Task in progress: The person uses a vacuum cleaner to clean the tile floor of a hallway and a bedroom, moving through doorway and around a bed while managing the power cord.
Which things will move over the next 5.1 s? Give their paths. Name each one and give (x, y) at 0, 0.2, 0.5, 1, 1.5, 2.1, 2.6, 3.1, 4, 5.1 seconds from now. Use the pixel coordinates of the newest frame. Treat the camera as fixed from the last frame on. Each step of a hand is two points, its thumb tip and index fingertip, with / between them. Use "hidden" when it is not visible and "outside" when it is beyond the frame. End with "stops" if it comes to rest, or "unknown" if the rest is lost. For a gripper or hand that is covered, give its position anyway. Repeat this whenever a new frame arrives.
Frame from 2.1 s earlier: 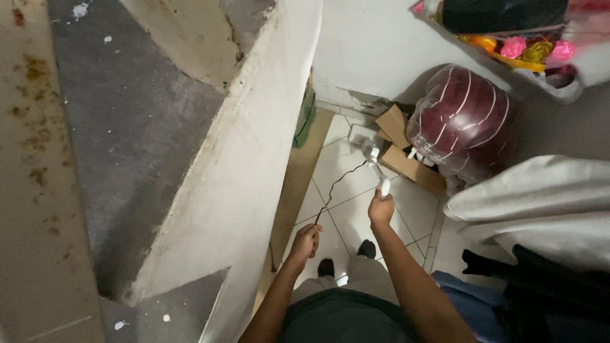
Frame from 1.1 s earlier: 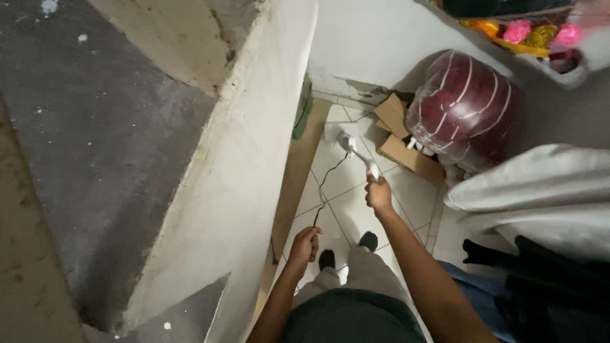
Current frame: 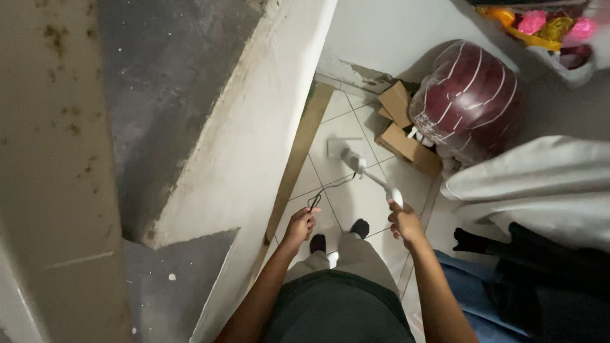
white stick vacuum cleaner: (359, 166) (360, 174) (359, 157) (361, 170) (378, 261) (395, 316) (392, 254) (405, 260) (423, 278) (357, 234)
black power cord: (317, 195) (319, 202) (320, 196) (320, 212) (327, 270) (333, 292) (338, 285) (344, 288) (351, 281) (315, 268)
left hand: (311, 214)/(319, 212) (309, 218)/(319, 214) (310, 226)/(320, 222) (310, 239)/(319, 236) (318, 276)/(326, 273) (325, 297)/(333, 295) (321, 313)/(329, 313) (327, 309)/(333, 308) (328, 306)/(335, 306) (311, 291)/(314, 294)
right hand: (390, 200)/(391, 210) (388, 207)/(387, 218) (381, 202)/(380, 213) (373, 228)/(374, 237) (403, 319)/(403, 327) outside (393, 310)/(384, 313) (415, 316)/(409, 320) (420, 326)/(408, 331) (385, 275)/(382, 288)

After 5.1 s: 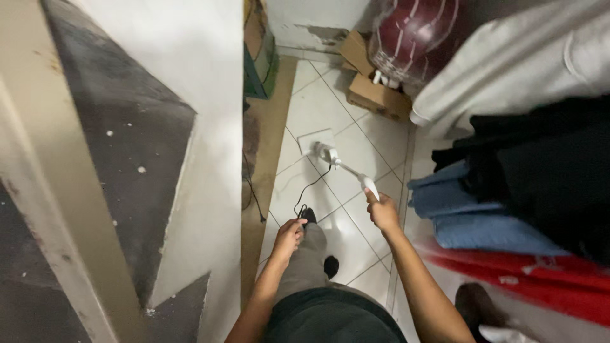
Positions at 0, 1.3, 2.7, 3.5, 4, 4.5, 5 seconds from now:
white stick vacuum cleaner: (334, 158) (320, 127) (346, 232) (334, 188) (330, 240) outside outside
black power cord: (301, 200) (291, 162) (311, 242) (297, 249) (287, 304) outside outside
left hand: (301, 221)/(305, 225) (292, 176)/(297, 179) (302, 264)/(306, 250) (277, 300)/(284, 299) (274, 333)/(279, 336) outside outside
right hand: (366, 189)/(367, 203) (346, 167)/(349, 182) (377, 282)/(378, 285) (342, 240)/(349, 244) (339, 311)/(347, 301) outside outside

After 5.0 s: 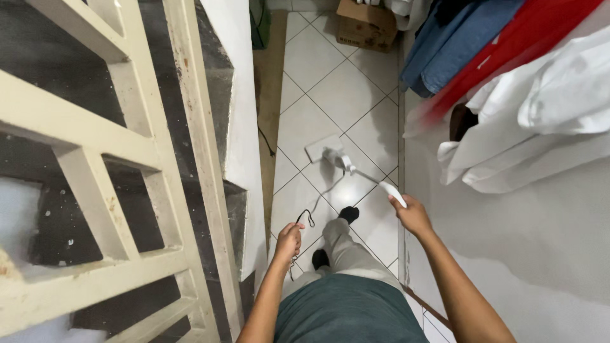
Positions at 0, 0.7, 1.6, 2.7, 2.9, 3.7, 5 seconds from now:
white stick vacuum cleaner: (348, 166) (311, 106) (376, 193) (396, 86) (395, 72) (400, 177) (422, 273)
black power cord: (307, 215) (291, 158) (317, 220) (352, 127) (359, 118) (351, 200) (357, 280)
left hand: (298, 225)/(303, 228) (292, 197)/(295, 203) (311, 224)/(312, 229) (342, 161)/(348, 158) (345, 152)/(350, 147) (337, 208)/(346, 202) (344, 289)/(338, 295)
right hand: (389, 197)/(394, 205) (332, 141)/(336, 151) (427, 225)/(430, 241) (403, 123)/(405, 133) (399, 103)/(404, 112) (422, 234)/(429, 242) outside

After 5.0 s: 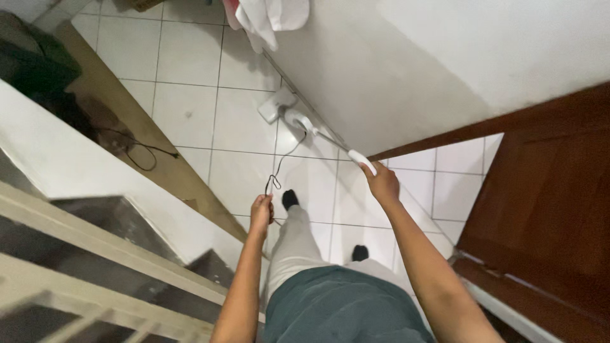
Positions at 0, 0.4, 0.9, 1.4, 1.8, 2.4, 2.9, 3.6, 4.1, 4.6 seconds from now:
white stick vacuum cleaner: (310, 129) (379, 205) (420, 258) (335, 233) (283, 230) (345, 295) (319, 299) (395, 328) outside (497, 304)
black power cord: (274, 179) (328, 240) (348, 270) (322, 291) (298, 298) (315, 309) (328, 314) outside outside (439, 330)
left hand: (271, 195)/(269, 202) (316, 232)/(316, 240) (335, 271)/(335, 278) (328, 309)/(329, 316) (321, 321)/(323, 328) (324, 308)/(326, 313) (330, 316)/(332, 319) outside outside (432, 342)/outside
right hand: (359, 166)/(369, 168) (439, 243)/(445, 251) (491, 283)/(502, 291) (384, 226)/(398, 230) (330, 247)/(342, 251) (413, 299)/(436, 304) (377, 317)/(393, 318) outside outside outside

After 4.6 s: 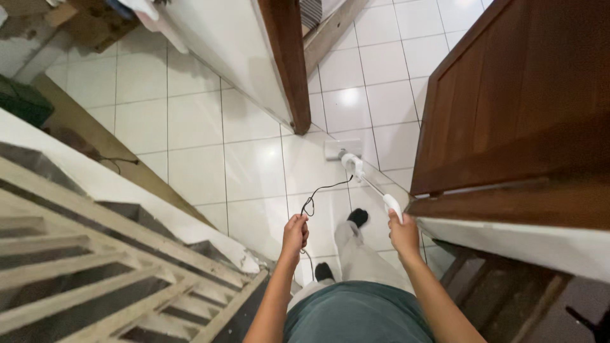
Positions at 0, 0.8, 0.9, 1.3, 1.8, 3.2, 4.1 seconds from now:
white stick vacuum cleaner: (358, 171) (379, 90) (390, 96) (407, 87) (390, 28) outside outside
black power cord: (309, 203) (347, 117) (354, 118) (372, 91) (355, 36) outside outside
left hand: (304, 215)/(306, 222) (345, 130)/(342, 142) (347, 125)/(347, 137) (361, 91)/(360, 103) (349, 44)/(347, 50) outside outside
right hand: (391, 210)/(389, 222) (423, 125)/(426, 130) (437, 127)/(440, 133) (451, 112)/(447, 126) (425, 50)/(424, 62) outside outside

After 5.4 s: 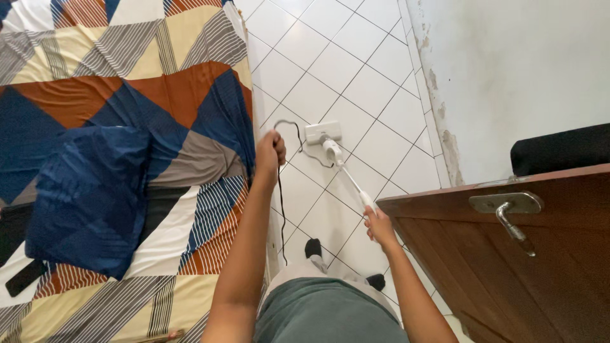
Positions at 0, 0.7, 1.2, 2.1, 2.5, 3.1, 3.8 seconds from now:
white stick vacuum cleaner: (336, 156) (337, 151) (330, 85) (351, 52) (355, 44) outside outside
black power cord: (285, 133) (280, 177) (283, 127) (315, 67) (325, 31) outside outside
left hand: (273, 132)/(274, 144) (269, 178)/(272, 187) (274, 140)/(277, 147) (306, 69)/(311, 76) (315, 25)/(319, 36) outside outside
right hand: (368, 208)/(365, 217) (376, 179)/(375, 194) (366, 107)/(368, 125) (392, 60)/(393, 77) (391, 55)/(391, 73) (351, 4)/outside outside

